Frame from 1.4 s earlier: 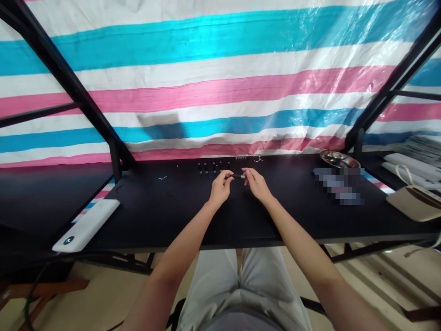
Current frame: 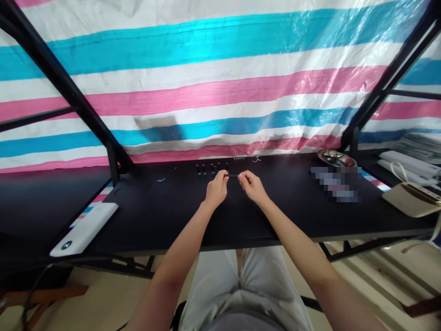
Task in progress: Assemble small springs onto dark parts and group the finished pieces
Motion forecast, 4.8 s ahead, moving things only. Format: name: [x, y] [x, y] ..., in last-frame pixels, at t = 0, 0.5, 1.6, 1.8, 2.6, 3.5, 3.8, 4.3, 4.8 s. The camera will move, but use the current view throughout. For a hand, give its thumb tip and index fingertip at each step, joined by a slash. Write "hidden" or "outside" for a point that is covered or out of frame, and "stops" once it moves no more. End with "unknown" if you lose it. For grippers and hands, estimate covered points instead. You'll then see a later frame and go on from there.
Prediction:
small dark cylindrical part: [233, 176] [232, 176] [233, 177] [234, 177] [232, 176] [233, 178] [233, 181] [246, 171] [247, 160]
left hand: [227, 178]/[228, 175] [225, 176]/[228, 181] [231, 179]/[231, 177] [232, 180]/[231, 178] [226, 175]/[226, 182] [235, 180]/[233, 177] [236, 182]/[235, 179] [232, 185]/[235, 181] [236, 190]/[240, 190]
right hand: [240, 176]/[240, 182] [239, 178]/[239, 182] [243, 174]/[241, 179] [241, 176]/[241, 179] [243, 175]/[242, 177] [238, 180]/[236, 182] [235, 185]/[234, 187] [245, 173]/[248, 178] [249, 162]/[250, 164]

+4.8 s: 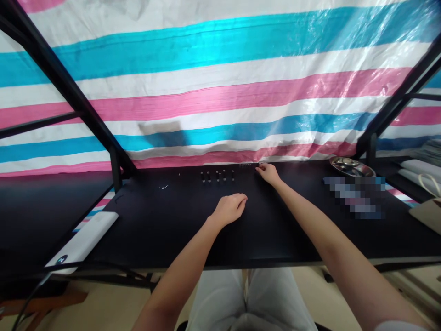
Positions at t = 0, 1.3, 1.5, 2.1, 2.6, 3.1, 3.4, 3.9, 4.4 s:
small dark cylindrical part: [233, 175] [233, 175] [233, 175] [233, 177] [238, 185] stops
left hand: [244, 202]/[249, 202] [240, 198]/[242, 199] [237, 196]/[239, 197] [237, 195]/[239, 198] [236, 188]/[237, 185] [236, 187]/[237, 183] [233, 184]/[233, 181] [240, 187]/[237, 185] [241, 188]/[238, 185]
right hand: [257, 169]/[258, 172] [264, 179]/[264, 177] [260, 187]/[259, 185] [231, 180]/[233, 181] [244, 186]/[239, 183] [246, 186]/[246, 190] [249, 182]/[249, 188] [250, 182]/[248, 184] [245, 185]/[244, 184]

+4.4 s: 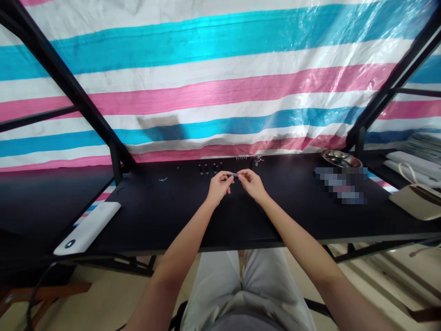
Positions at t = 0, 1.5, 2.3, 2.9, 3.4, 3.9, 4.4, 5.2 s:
small dark cylindrical part: [234, 174] [254, 168] [252, 163] [251, 163] hidden hidden hidden hidden
left hand: [235, 178]/[233, 176] [239, 191]/[242, 190] [240, 193]/[242, 193] [240, 192]/[242, 194] [240, 192]/[242, 194] [240, 192]/[242, 194] [239, 191]/[241, 193] [229, 184]/[230, 187]
right hand: [240, 174]/[239, 175] [254, 170]/[257, 171] [252, 167]/[253, 168] [251, 168]/[253, 169] [258, 168]/[257, 169] [255, 168]/[256, 169] [258, 171]/[261, 170] [224, 174]/[225, 168]

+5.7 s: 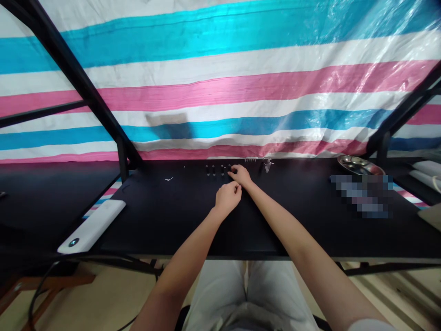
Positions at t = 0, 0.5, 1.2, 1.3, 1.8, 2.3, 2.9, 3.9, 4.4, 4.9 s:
small dark cylindrical part: [230, 169] [241, 173] [252, 183] [252, 185] [252, 185] [249, 187] [248, 185] [249, 186] [250, 189] [260, 178]
left hand: [239, 188]/[240, 191] [239, 179]/[237, 183] [246, 183]/[246, 181] [245, 182]/[244, 184] [245, 179]/[240, 191] [244, 179]/[234, 191] [241, 179]/[230, 189] [248, 189]/[245, 190] [245, 190]/[246, 191] [245, 192]/[245, 193]
right hand: [229, 173]/[230, 172] [241, 175]/[238, 171] [256, 179]/[252, 188] [254, 180]/[254, 190] [255, 180]/[254, 191] [252, 186]/[249, 190] [252, 186]/[247, 185] [252, 187]/[247, 186] [248, 192]/[248, 191] [255, 182]/[257, 184]

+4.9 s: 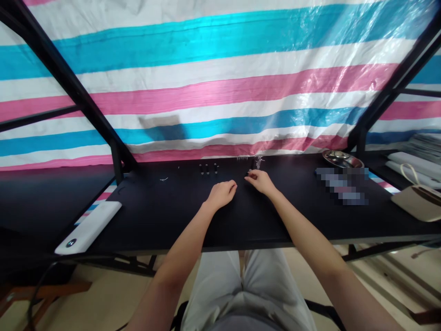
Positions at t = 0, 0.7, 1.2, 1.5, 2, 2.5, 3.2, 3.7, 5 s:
small dark cylindrical part: [216, 168] [216, 168] [216, 168] [216, 168] [216, 168] [216, 168] [215, 166] [224, 169] [244, 170]
left hand: [236, 188]/[236, 188] [239, 189]/[239, 192] [238, 190]/[239, 192] [239, 190]/[239, 192] [239, 190]/[239, 192] [239, 190]/[239, 192] [216, 168]/[213, 161] [223, 168]/[224, 168] [227, 173]/[225, 176]
right hand: [246, 178]/[248, 179] [252, 170]/[254, 171] [253, 171]/[254, 172] [260, 172]/[258, 170] [257, 171]/[259, 172] [257, 172]/[259, 171] [250, 177]/[252, 177] [242, 181]/[239, 177] [253, 172]/[250, 172]

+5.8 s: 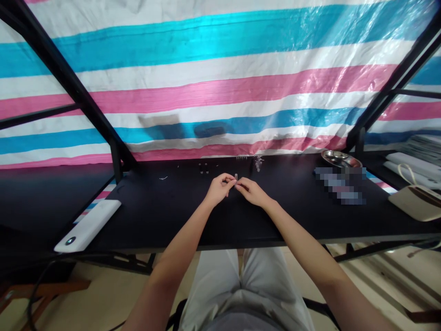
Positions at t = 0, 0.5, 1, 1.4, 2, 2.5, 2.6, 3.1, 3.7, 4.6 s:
small dark cylindrical part: [236, 179] [237, 182] [238, 183] [255, 168] [253, 168] hidden hidden hidden hidden hidden
left hand: [236, 181]/[235, 181] [238, 185]/[237, 186] [237, 187]/[238, 183] [235, 187]/[238, 183] [235, 187]/[238, 184] [235, 187]/[238, 185] [235, 188]/[238, 185] [235, 189]/[238, 187] [235, 189]/[238, 187] [207, 169]/[202, 162]
right hand: [237, 187]/[235, 189] [237, 187]/[234, 187] [238, 188]/[239, 192] [253, 173]/[254, 176] [252, 173]/[253, 175] [260, 176]/[261, 178] [260, 176]/[261, 178] [257, 175]/[259, 176] [255, 174]/[259, 175] [258, 178]/[262, 180]

